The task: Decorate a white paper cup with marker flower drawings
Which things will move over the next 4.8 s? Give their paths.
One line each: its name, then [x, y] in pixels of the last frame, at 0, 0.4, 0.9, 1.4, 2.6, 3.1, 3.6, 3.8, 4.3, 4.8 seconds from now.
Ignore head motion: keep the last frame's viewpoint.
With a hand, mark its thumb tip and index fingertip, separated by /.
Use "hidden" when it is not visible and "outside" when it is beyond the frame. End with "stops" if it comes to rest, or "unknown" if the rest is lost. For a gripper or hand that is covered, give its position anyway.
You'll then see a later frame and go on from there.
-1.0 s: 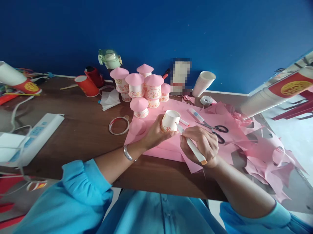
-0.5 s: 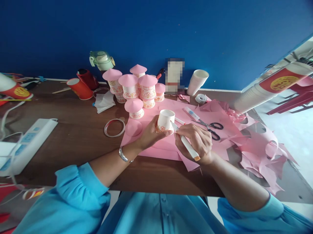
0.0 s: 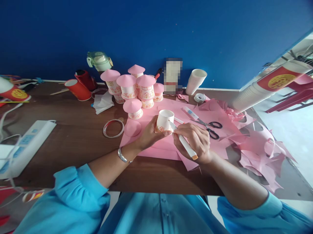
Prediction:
white marker with orange end: [184, 142] [183, 141] [180, 144] [185, 142] [189, 139] [187, 140] [187, 141] [183, 148] [177, 149] [177, 147]
left hand: [173, 131]/[166, 120] [173, 131]/[166, 121] [172, 130]/[165, 121] [172, 131]/[167, 120] [169, 131]/[169, 123] [166, 130]/[167, 124] [167, 130]/[167, 124] [166, 129]/[167, 123] [167, 131]/[166, 119] [168, 131]/[167, 120]
right hand: [177, 132]/[174, 134] [176, 133]/[174, 134] [173, 134]/[172, 137] [176, 132]/[175, 134] [180, 128]/[179, 131] [178, 130]/[177, 133] [178, 131]/[176, 133] [174, 137]/[172, 139] [167, 140]/[167, 141] [169, 138]/[168, 139]

